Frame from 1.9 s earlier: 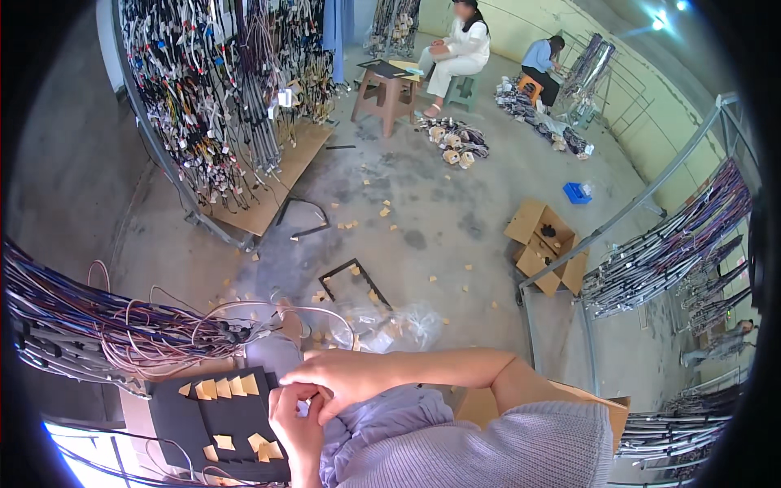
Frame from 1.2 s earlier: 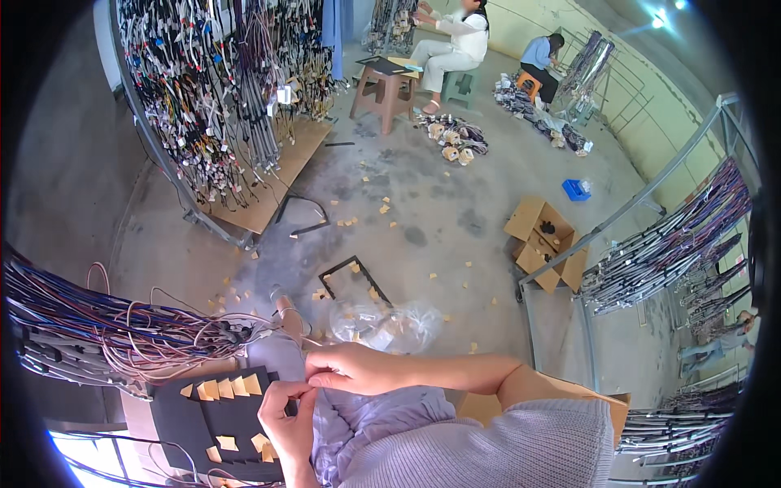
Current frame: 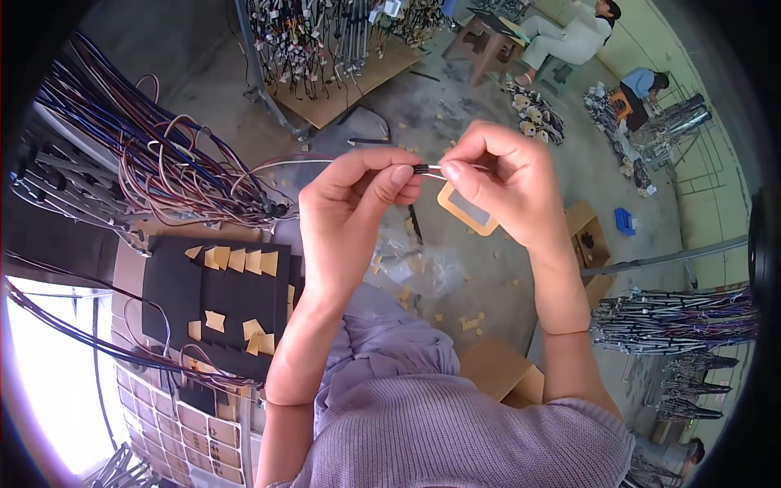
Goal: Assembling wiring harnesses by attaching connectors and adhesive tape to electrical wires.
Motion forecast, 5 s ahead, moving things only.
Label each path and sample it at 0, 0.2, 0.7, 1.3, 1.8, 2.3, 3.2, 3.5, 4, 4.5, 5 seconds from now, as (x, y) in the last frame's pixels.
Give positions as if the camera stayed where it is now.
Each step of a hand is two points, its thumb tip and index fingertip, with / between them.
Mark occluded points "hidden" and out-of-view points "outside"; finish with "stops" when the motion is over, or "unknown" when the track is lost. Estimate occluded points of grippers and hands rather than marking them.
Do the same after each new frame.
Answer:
wiring harness with red and white leads: (434, 168) (441, 170) (430, 195) (414, 170) (411, 174) (411, 184) (363, 272) (304, 298) (267, 295) (265, 300) (279, 291)
gray plastic cover with yellow rim: (471, 205) (477, 201) hidden hidden hidden hidden (360, 299) (335, 299) (306, 298) (305, 298) (317, 291)
black adhesive foam strip: hidden hidden hidden hidden hidden hidden hidden hidden hidden (205, 283) (279, 285)
left hand: (403, 168)/(410, 160) (382, 149)/(422, 144) (309, 145)/(469, 143) (387, 167)/(438, 157) (347, 189)/(409, 181) (362, 201)/(408, 187) (349, 344)/(344, 339) (286, 311)/(286, 308) (246, 303)/(248, 300) (246, 305)/(247, 304) (265, 307)/(267, 308)
right hand: (449, 170)/(450, 170) (458, 173)/(458, 171) (447, 191)/(451, 187) (433, 172)/(438, 163) (439, 173)/(439, 162) (436, 180)/(439, 171) (358, 329)/(357, 322) (206, 263)/(208, 256) (203, 275)/(205, 270) (209, 281)/(209, 273) (270, 272)/(265, 266)

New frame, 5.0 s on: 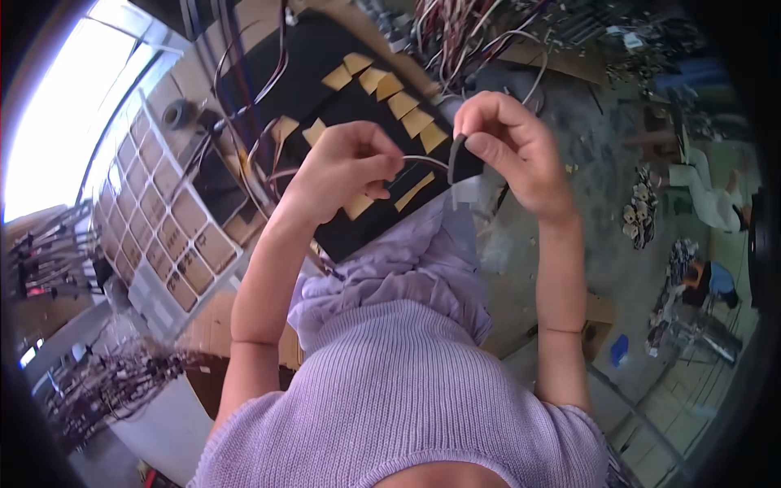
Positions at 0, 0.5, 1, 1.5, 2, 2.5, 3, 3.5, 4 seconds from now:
wiring harness with red and white leads: (425, 160) (431, 181) (459, 166) (460, 171) (467, 225) (452, 183) (498, 236) (433, 311) (436, 235)
gray plastic cover with yellow rim: (464, 193) (457, 205) (462, 212) (468, 203) (443, 257) (375, 256) (408, 323) (407, 333) (417, 271)
black adhesive foam strip: (464, 160) (446, 186) (434, 171) (435, 171) (434, 184) (433, 196) (428, 298) (422, 315) (433, 240)
left hand: (396, 161)/(394, 163) (429, 181)/(422, 184) (417, 177)/(411, 163) (425, 188)/(422, 160) (438, 262)/(453, 238) (399, 257)/(414, 243) (417, 329)/(437, 307) (415, 345)/(437, 317) (431, 268)/(439, 243)
right hand: (467, 141)/(466, 131) (446, 165)/(456, 161) (444, 172)/(465, 154) (442, 190)/(444, 156) (393, 324)/(369, 297) (481, 185)/(486, 184) (445, 297)/(443, 285) (448, 304)/(453, 299) (458, 231)/(470, 221)

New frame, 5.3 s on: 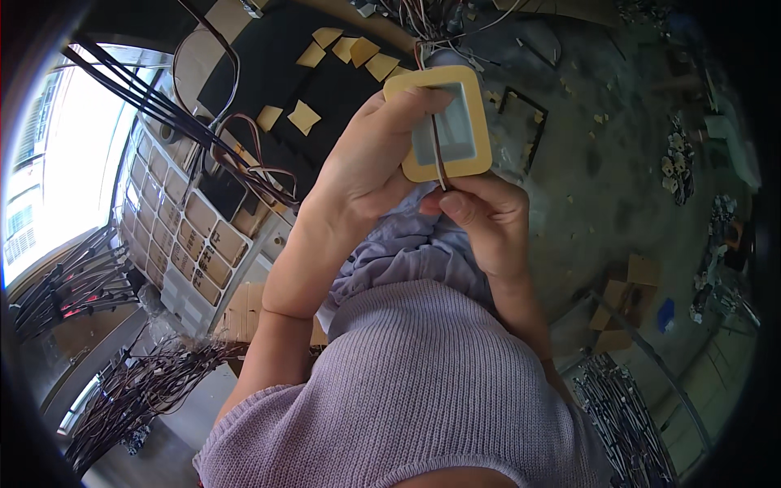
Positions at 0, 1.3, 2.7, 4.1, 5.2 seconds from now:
wiring harness with red and white leads: (437, 152) (328, 271) hidden hidden hidden
wiring harness with red and white leads: hidden hidden (674, 31) (556, 24) (354, 176)
left hand: (438, 96)/(456, 90) (433, 217)/(422, 115) (375, 110)/(290, 5) (409, 129)/(408, 150) (163, 251)/(157, 246)
right hand: (450, 202)/(442, 172) (399, 392)/(397, 380) (683, 52)/(669, 73) (409, 123)/(421, 57) (311, 272)/(298, 266)

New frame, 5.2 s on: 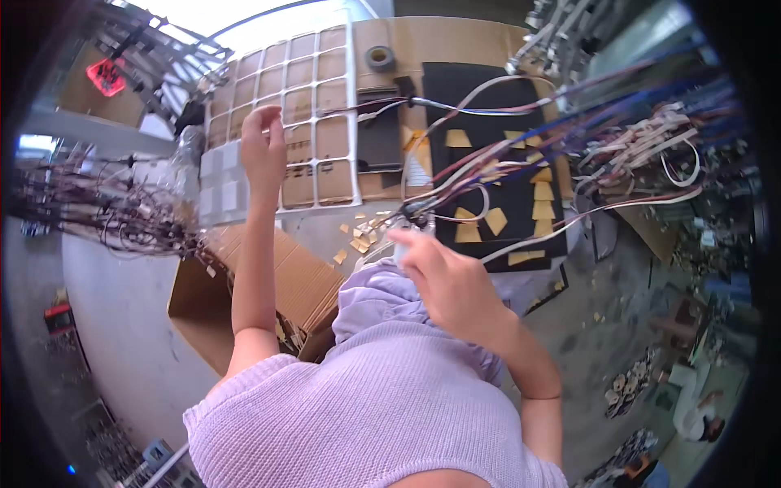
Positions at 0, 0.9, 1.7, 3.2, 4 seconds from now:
wiring harness with red and white leads: (519, 245) (445, 106) (600, 274) (587, 286) (569, 294)
gray plastic cover with yellow rim: hidden hidden (542, 250) (540, 305) (599, 286)
left hand: (272, 118)/(271, 108) (207, 160)/(215, 154) (541, 281)/(551, 237) (529, 289)/(540, 281) (554, 291)/(561, 277)
right hand: (416, 270)/(415, 258) (321, 215)/(312, 197) (592, 280)/(601, 268) (525, 322)/(563, 275) (575, 303)/(576, 300)

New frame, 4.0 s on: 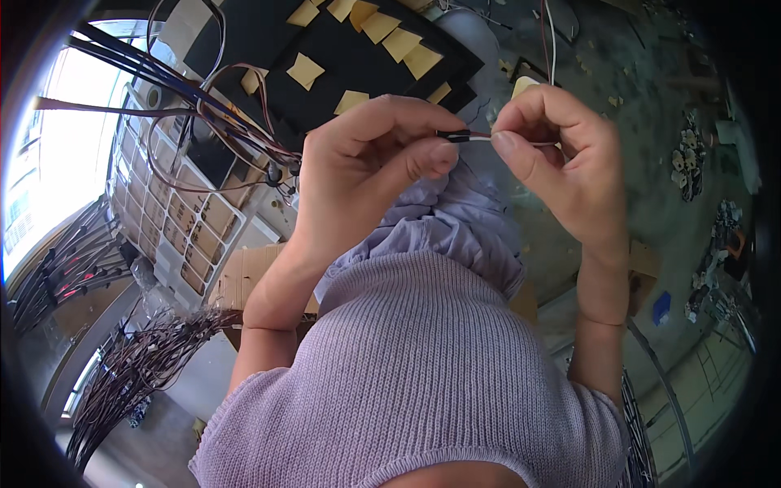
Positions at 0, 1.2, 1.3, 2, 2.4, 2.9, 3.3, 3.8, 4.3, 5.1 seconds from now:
wiring harness with red and white leads: (481, 137) (478, 174) (479, 174) (485, 145) (496, 138) (486, 128) (434, 94) (366, 71) (379, 65) (436, 60)
gray plastic cover with yellow rim: (527, 90) (543, 100) (544, 101) (538, 97) (570, 100) (560, 92) (492, 56) (474, 64) (456, 72) (424, 31)
black adhesive foam strip: hidden hidden hidden hidden hidden hidden hidden hidden outside (415, 83)
left hand: (448, 153)/(449, 123) (346, 83)/(528, 132) (342, 81)/(530, 137) (444, 134)/(515, 119) (411, 129)/(499, 121) (466, 185)/(483, 125) (412, 101)/(410, 96) (353, 82)/(347, 73) (354, 80)/(349, 75) (397, 101)/(398, 101)
right hand: (503, 143)/(505, 135) (509, 175)/(516, 165) (511, 177)/(519, 168) (518, 149)/(518, 139) (552, 145)/(546, 119) (509, 136)/(519, 130) (319, 19)/(326, 12) (308, 21)/(311, 19) outside (421, 87)/(449, 59)

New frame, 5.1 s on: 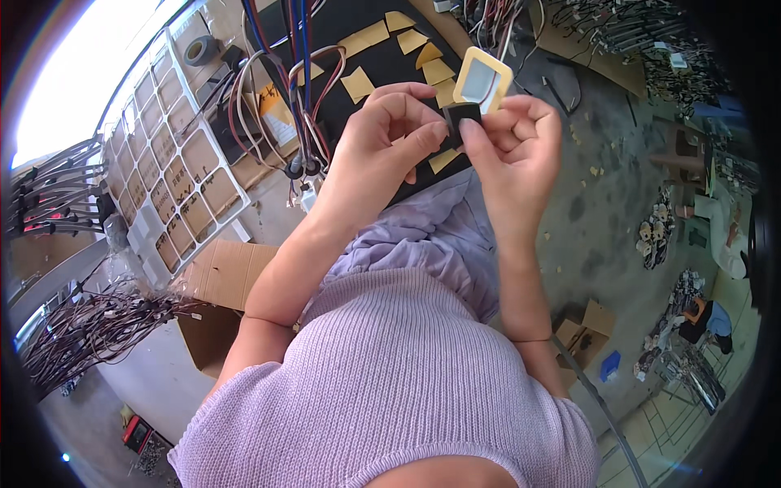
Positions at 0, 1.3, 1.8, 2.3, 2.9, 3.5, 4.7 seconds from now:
wiring harness with red and white leads: (483, 107) (410, 234) (454, 165) (518, 199) (452, 260) (432, 136) (455, 108)
gray plastic cover with yellow rim: (482, 82) (463, 139) (380, 226) (427, 294) (423, 295) (435, 108) hidden
black adhesive foam strip: (461, 121) (421, 224) (433, 249) (444, 270) (441, 270) hidden hidden
left hand: (443, 131)/(440, 131) (390, 130)/(428, 97) (408, 234)/(430, 214) (432, 300)/(453, 279) (433, 307)/(443, 281) (434, 87)/(440, 73) (487, 293)/(492, 34)
right hand: (467, 125)/(493, 110) (430, 225)/(424, 207) (465, 148)/(502, 141) (463, 266)/(460, 259) (470, 262)/(474, 260) (429, 189)/(460, 180) (452, 267)/(448, 252)

